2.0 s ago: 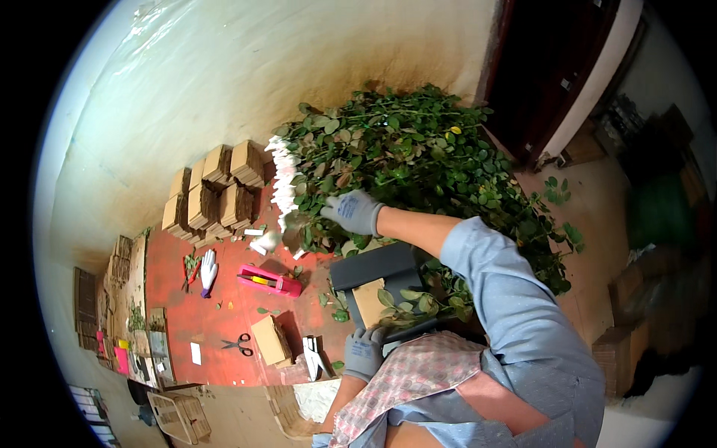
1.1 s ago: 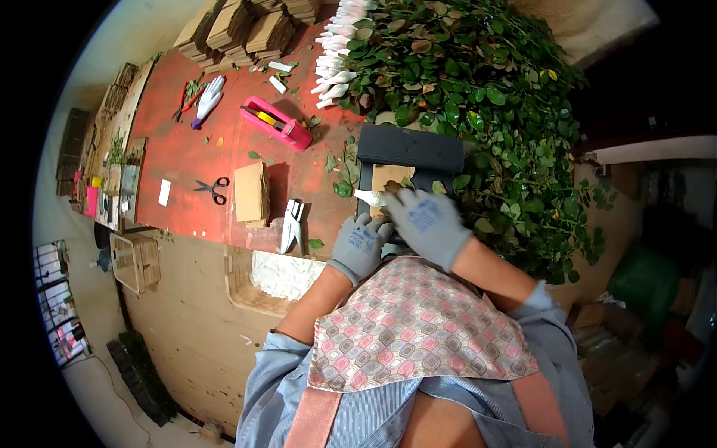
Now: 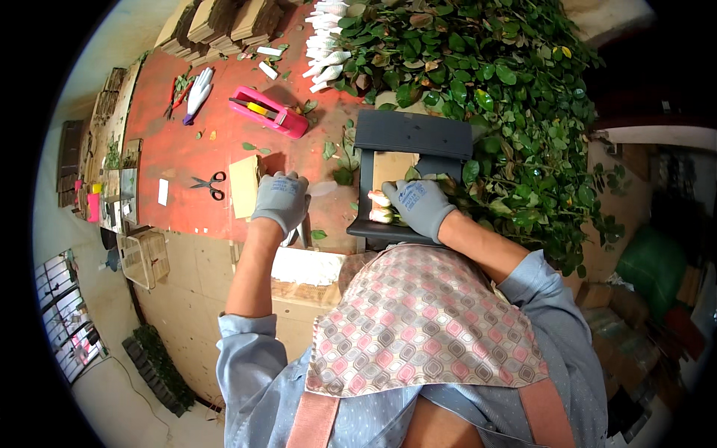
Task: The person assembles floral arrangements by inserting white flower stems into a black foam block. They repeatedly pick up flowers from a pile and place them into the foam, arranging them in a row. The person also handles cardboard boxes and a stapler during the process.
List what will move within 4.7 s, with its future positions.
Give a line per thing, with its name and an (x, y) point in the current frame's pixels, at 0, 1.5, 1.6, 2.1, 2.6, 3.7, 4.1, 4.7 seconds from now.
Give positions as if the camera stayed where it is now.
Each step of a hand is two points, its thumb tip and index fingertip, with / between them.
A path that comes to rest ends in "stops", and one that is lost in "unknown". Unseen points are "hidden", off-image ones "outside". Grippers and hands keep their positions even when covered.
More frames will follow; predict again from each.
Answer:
long-stemmed pink rose: (466, 207) (455, 221) (455, 221) (455, 221) hidden hidden hidden hidden
long-stemmed pink rose: hidden (438, 74) (442, 76) (444, 97) (503, 187) (481, 192) (476, 192) (488, 194)
white mesh bud sleeve: hidden (321, 73) (327, 80) (237, 203) (376, 185) (377, 186) (348, 185) (306, 184)
left hand: (315, 200)/(309, 190) (383, 242)/(386, 217) (378, 241)/(383, 217) (376, 231)/(382, 215) (376, 231)/(385, 212) (362, 191)/(364, 182) (325, 209)/(320, 188) (378, 233)/(384, 209)
right hand: (400, 201)/(395, 193) (401, 67)/(398, 57) (402, 67)/(398, 59) (379, 127)/(364, 98) (454, 197)/(453, 192) (408, 189)/(398, 175) (406, 192)/(398, 179) (395, 178)/(385, 166)

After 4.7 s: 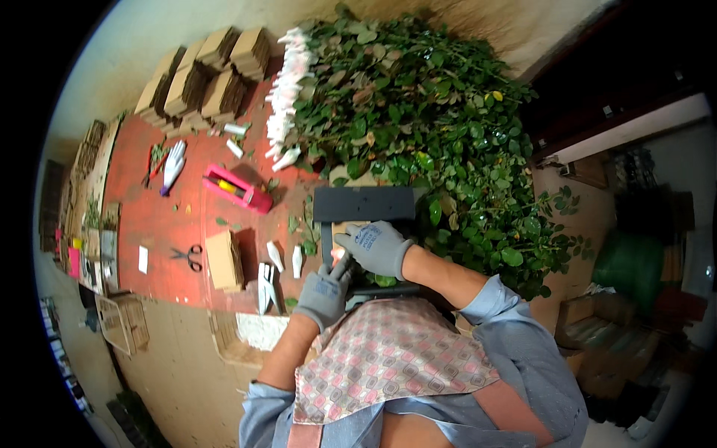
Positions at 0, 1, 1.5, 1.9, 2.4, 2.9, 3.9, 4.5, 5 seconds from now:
long-stemmed pink rose: (439, 246) (430, 261) hidden hidden hidden hidden hidden hidden hidden
long-stemmed pink rose: hidden (392, 125) (455, 236) (444, 224) (441, 228) (439, 232) (436, 234) (414, 249) (414, 249)
long-stemmed pink rose: hidden hidden hidden hidden hidden hidden hidden (388, 102) (430, 142)
white mesh bud sleeve: hidden (253, 162) (302, 259) (344, 233) (335, 238) (336, 238) (292, 245) stops
left hand: (345, 295)/(347, 273) (341, 296)/(349, 266) (341, 290)/(342, 269) (348, 288)/(353, 262) (355, 292)/(355, 259) (319, 244)/(318, 239) (338, 280)/(346, 255) stops
right hand: (353, 245)/(343, 236) (354, 146)/(347, 130) (396, 255)/(397, 243) (419, 242)/(419, 232) (361, 238)/(355, 229) (364, 238)/(350, 221) (347, 225)/(343, 212) (363, 111)/(358, 90) (397, 152)/(389, 136)

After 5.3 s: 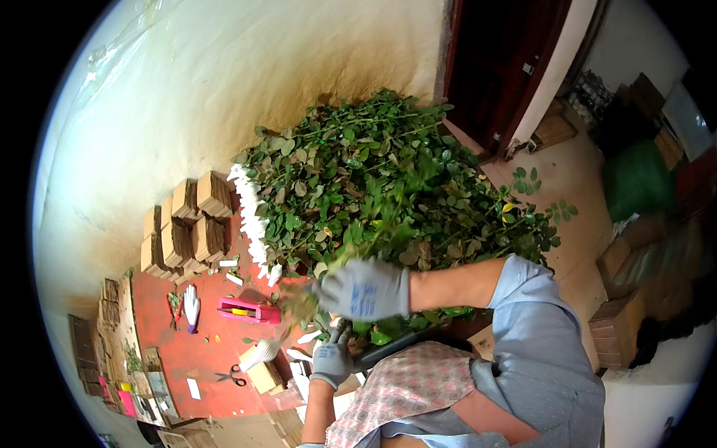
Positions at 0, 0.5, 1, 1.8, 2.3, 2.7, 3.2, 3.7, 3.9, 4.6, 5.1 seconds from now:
long-stemmed pink rose: (370, 252) (405, 280) (403, 276) (404, 284) (401, 280) (401, 282) (400, 284) (393, 296) (393, 296) hidden hidden
white mesh bud sleeve: (260, 354) (312, 346) (325, 322) (330, 314) (302, 343) (294, 352) stops
black folding wrapper sheet: (347, 296) (347, 296) (347, 296) (347, 296) (347, 296) (347, 296) (347, 296) (363, 331) (371, 335) (356, 338) (364, 319)
left hand: (355, 356)/(347, 334) (356, 349)/(352, 327) (357, 348)/(352, 325) (322, 314)/(325, 317) (306, 340)/(302, 334) (353, 350)/(349, 330) (321, 364)/(315, 350) (354, 372)/(331, 359) (371, 378)/(344, 367) (354, 365)/(353, 347) (367, 342)/(369, 325)
right hand: (337, 306)/(326, 293) (380, 311)/(378, 306) (382, 305)/(377, 297) (352, 310)/(340, 304) (354, 309)/(338, 303) (358, 308)/(340, 301) (360, 315)/(341, 306) (356, 324)/(338, 312) (361, 336)/(348, 324) (359, 313)/(359, 305) (355, 315)/(338, 304)

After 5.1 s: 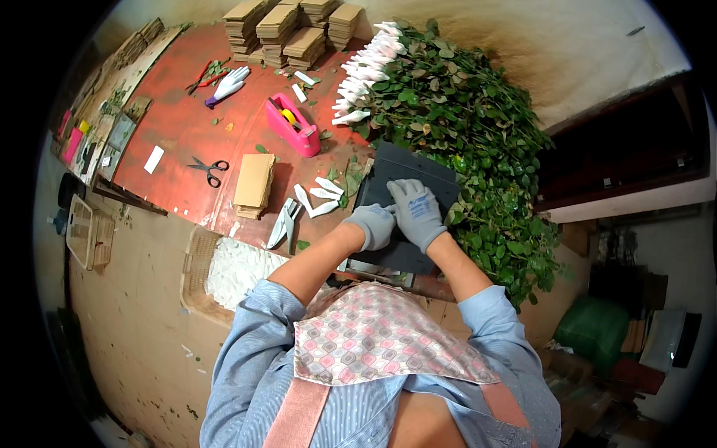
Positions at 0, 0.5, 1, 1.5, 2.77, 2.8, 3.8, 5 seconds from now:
brown cardboard piece: (253, 180) (253, 180) (253, 180) (253, 180) (253, 171) (252, 170) (380, 205) (386, 207)
left hand: (383, 232)/(393, 221) (320, 206)/(317, 185) (314, 196)/(316, 183) (242, 267)/(239, 253) (267, 193)/(234, 165) (268, 192)/(234, 165) (366, 205)/(367, 204) (372, 250)/(379, 233)
right hand: (400, 202)/(396, 181) (392, 209)/(386, 186) (391, 209)/(386, 187) (388, 207)/(384, 187) (391, 209)/(385, 188) (392, 209)/(385, 188) (394, 211)/(390, 192) (395, 203)/(406, 197)

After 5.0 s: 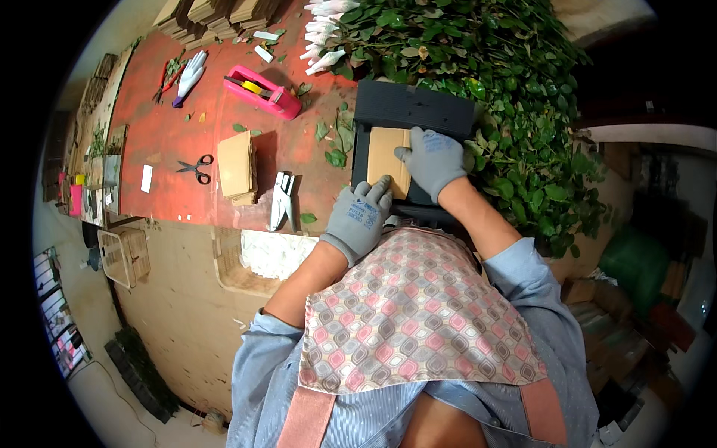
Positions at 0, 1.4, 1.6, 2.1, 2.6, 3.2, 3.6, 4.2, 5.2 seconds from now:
long-stemmed pink rose: hidden outside outside outside (537, 67) (503, 171) (496, 184) (473, 198) (471, 195)
white mesh bud sleeve: hidden hidden hidden outside (397, 74) (377, 156) (383, 173) (374, 196) (255, 208)
left hand: (381, 215)/(386, 192) (380, 221)/(388, 204) (379, 220)/(389, 205) (374, 214)/(384, 196) (381, 205)/(391, 188) (387, 214)/(390, 195) (393, 214)/(395, 192) (366, 201)/(374, 185) (378, 215)/(388, 198)
right hand: (399, 154)/(413, 143) outside outside outside (497, 60)/(483, 53) (479, 174)/(476, 168) (480, 178)/(480, 165) (397, 197)/(393, 188) (396, 199)/(391, 192)

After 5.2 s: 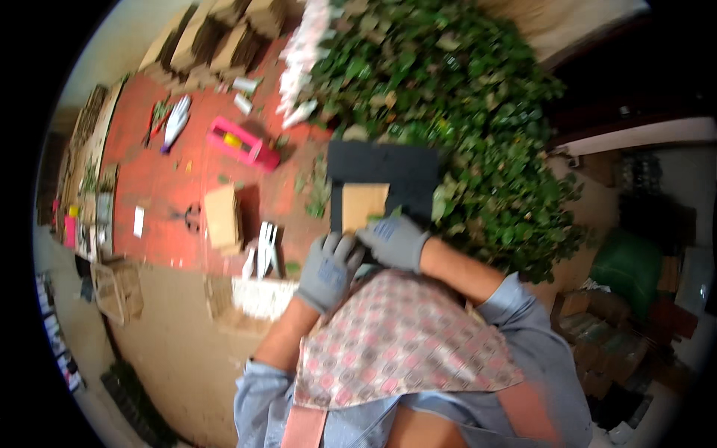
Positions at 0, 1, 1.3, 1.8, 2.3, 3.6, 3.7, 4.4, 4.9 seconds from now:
long-stemmed pink rose: hidden (421, 42) (441, 99) (459, 218) (450, 227) (433, 234) (432, 234) (447, 232) (460, 240)
white mesh bud sleeve: hidden hidden (293, 163) (346, 217) (345, 218) (295, 231) stops
left hand: (355, 265)/(362, 248) (358, 272)/(359, 257) (360, 269)/(359, 252) (356, 262)/(361, 248) (354, 259)/(361, 247) (348, 263)/(350, 237) (354, 261)/(360, 240) (361, 268)/(366, 244) (361, 266)/(364, 246)
right hand: (371, 247)/(367, 240) (393, 51)/(387, 43) (424, 123)/(412, 102) (445, 230)/(440, 221) (373, 223)/(370, 212) (362, 232)/(358, 223) (363, 231)/(359, 223) (372, 238)/(363, 229) (392, 55)/(388, 51)

